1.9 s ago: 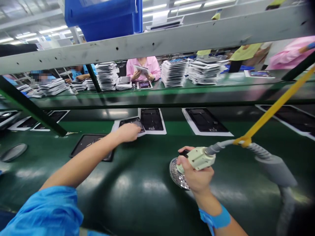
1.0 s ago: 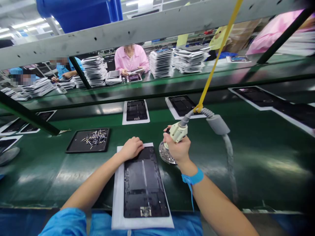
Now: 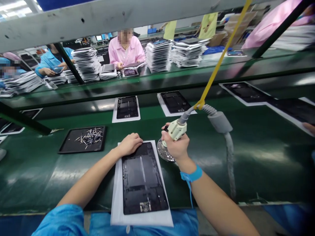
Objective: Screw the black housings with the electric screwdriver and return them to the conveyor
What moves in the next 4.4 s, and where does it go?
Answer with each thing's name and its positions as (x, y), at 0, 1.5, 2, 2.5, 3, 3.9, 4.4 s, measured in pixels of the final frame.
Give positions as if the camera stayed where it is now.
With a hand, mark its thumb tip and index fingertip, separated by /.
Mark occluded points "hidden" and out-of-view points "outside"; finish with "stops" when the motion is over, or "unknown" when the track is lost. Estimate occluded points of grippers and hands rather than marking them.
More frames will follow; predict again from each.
left hand: (141, 142)/(142, 145) (77, 135)/(77, 137) (83, 138)/(82, 138) (74, 129)/(76, 128) (120, 139)/(123, 139) (124, 147)/(126, 149) (125, 146)/(126, 146)

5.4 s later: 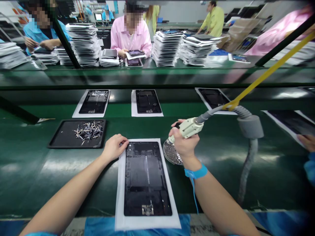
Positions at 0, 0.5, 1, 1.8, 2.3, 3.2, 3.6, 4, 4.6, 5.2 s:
pale green electric screwdriver: (190, 128) (169, 128) (136, 130) (195, 129) (194, 130) (194, 131) (180, 153) (167, 159) (187, 147) (212, 140)
black housing on white sheet: (146, 176) (145, 178) (144, 180) (146, 178) (146, 148) (146, 148) (145, 149) (144, 150) (145, 149) (154, 110)
left hand: (127, 141)/(127, 144) (128, 141)/(128, 144) (128, 142)/(129, 144) (143, 142)/(142, 139) (144, 122)/(144, 124) (145, 123)/(144, 125) (146, 123)/(146, 125) (147, 124)/(146, 125) (131, 142)/(122, 141) (128, 109)/(127, 114)
right hand: (172, 128)/(177, 122) (151, 130)/(155, 123) (123, 134)/(127, 126) (174, 128)/(180, 121) (176, 130)/(183, 124) (176, 130)/(183, 124) (160, 155)/(160, 146) (149, 164)/(150, 151) (166, 150)/(166, 142) (190, 139)/(192, 133)

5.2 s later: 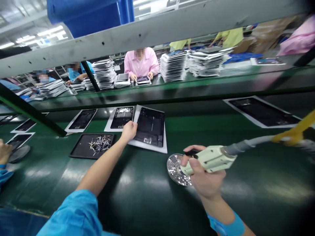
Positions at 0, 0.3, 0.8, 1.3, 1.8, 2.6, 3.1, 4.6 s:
pale green electric screwdriver: (213, 159) (210, 161) (209, 160) (211, 155) (207, 153) stops
black housing on white sheet: (150, 127) (153, 114) (147, 116) stops
black housing on white sheet: (122, 118) (122, 118) (119, 117) (136, 147) (150, 198) stops
left hand: (135, 124)/(134, 128) (138, 115)/(136, 116) (117, 131)/(119, 131) (139, 167)/(141, 167) outside (90, 150)/(93, 153) (88, 151)/(92, 151) (132, 159)/(131, 153)

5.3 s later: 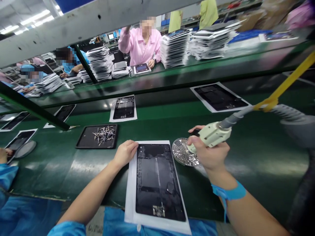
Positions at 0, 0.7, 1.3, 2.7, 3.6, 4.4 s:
pale green electric screwdriver: (213, 134) (216, 136) (206, 130) (189, 129) (153, 127) (150, 130)
left hand: (136, 146)/(140, 147) (147, 158)/(141, 147) (140, 144)/(141, 145) (141, 143)/(142, 145) (148, 149)/(148, 147) (139, 139)/(143, 138)
right hand: (190, 135)/(193, 132) (192, 136)/(196, 131) (186, 130)/(191, 124) (171, 130)/(176, 124) (140, 129)/(144, 124) (138, 133)/(141, 128)

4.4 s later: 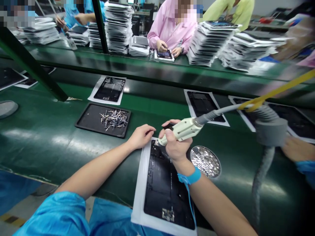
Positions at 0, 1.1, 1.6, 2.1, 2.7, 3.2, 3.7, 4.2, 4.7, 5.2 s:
pale green electric screwdriver: (184, 130) (178, 129) (191, 127) (190, 127) (188, 128) (178, 129) (185, 132) (190, 131) stops
left hand: (152, 132)/(156, 133) (153, 133)/(157, 135) (156, 145)/(157, 142) (157, 144)/(155, 145) (156, 143)/(158, 137) (153, 132)/(156, 134) (152, 132)/(155, 134) (156, 147)/(156, 145) stops

